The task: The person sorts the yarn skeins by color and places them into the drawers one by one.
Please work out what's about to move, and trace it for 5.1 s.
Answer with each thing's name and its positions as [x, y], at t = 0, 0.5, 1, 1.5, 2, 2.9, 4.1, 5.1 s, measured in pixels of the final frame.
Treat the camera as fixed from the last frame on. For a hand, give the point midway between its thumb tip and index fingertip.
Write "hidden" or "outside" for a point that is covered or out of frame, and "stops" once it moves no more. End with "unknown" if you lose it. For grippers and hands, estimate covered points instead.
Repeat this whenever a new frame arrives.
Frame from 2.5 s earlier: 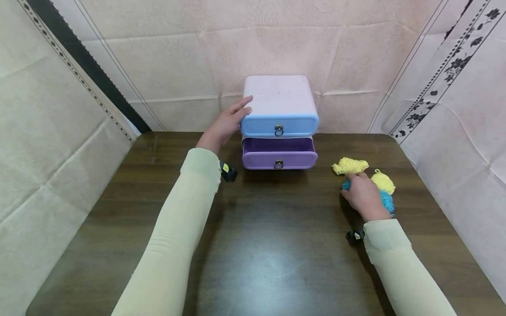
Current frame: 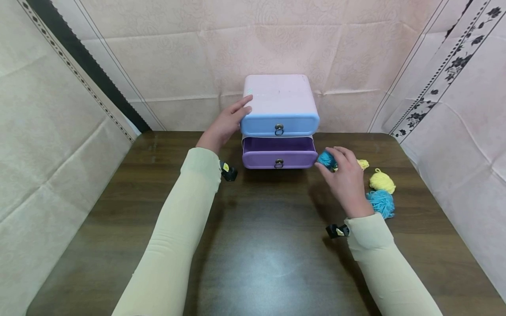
small blue yarn skein: [327, 160] [324, 157] [319, 153] [315, 149] [311, 145] [304, 141] [302, 141] [299, 147]
right hand: [320, 156] [317, 154] [311, 150] [306, 146] [304, 143] [297, 140] [294, 138] [299, 142]

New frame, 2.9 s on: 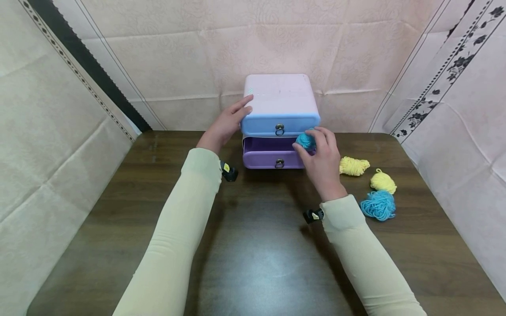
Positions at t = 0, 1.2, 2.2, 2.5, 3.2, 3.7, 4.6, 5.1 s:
right hand: [298, 140] [295, 138] [300, 142] [303, 143] [313, 148] [322, 151] [340, 159] [347, 165]

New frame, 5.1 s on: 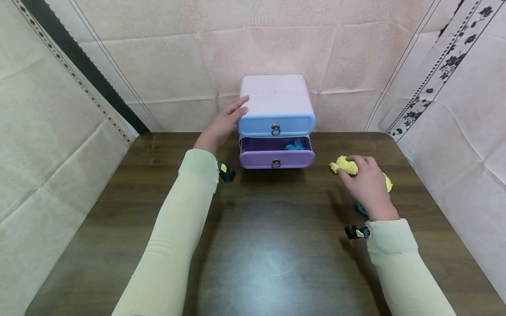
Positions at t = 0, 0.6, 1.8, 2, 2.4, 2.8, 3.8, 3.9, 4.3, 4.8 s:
large blue yarn skein: [370, 205] [370, 205] [368, 204] [365, 203] [363, 203] [359, 197] [343, 178] [342, 176] [337, 170] [330, 162]
right hand: [342, 164] [350, 174] [357, 196] [359, 198] [361, 197] [358, 191] [344, 172] [343, 171] [339, 164] [333, 157]

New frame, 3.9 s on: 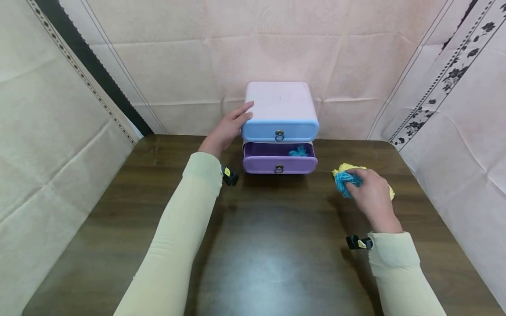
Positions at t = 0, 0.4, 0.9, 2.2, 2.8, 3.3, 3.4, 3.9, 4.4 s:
large blue yarn skein: [347, 183] [344, 176] [338, 169] [322, 152] [315, 150] [309, 149] [308, 149] [303, 147] [299, 146]
right hand: [346, 177] [342, 170] [336, 163] [321, 147] [315, 144] [308, 143] [307, 143] [304, 140] [301, 140]

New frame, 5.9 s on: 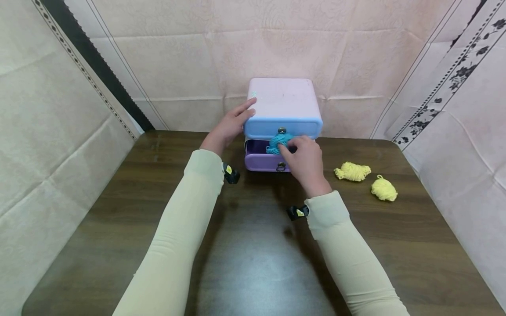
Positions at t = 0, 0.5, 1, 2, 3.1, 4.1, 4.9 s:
large blue yarn skein: [280, 144] [270, 146] [267, 148] [270, 148] [270, 148] [270, 147] hidden
purple middle drawer: [281, 162] [281, 162] [281, 162] [281, 162] [281, 162] [281, 159] [281, 151]
right hand: [280, 147] [268, 150] [261, 155] [276, 162] [274, 173] [274, 170] [274, 160]

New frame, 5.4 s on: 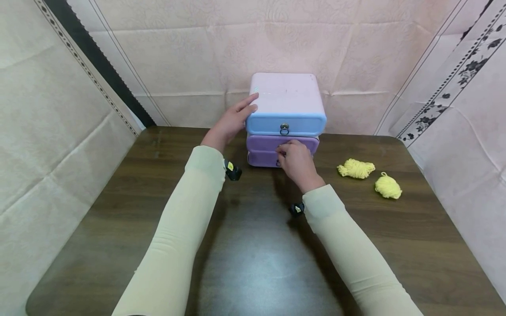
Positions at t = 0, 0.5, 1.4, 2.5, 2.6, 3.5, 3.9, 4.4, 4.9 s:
right hand: [275, 152] [276, 150] [275, 152] [278, 162] [278, 163] [272, 165] [273, 166] [275, 167] [275, 171]

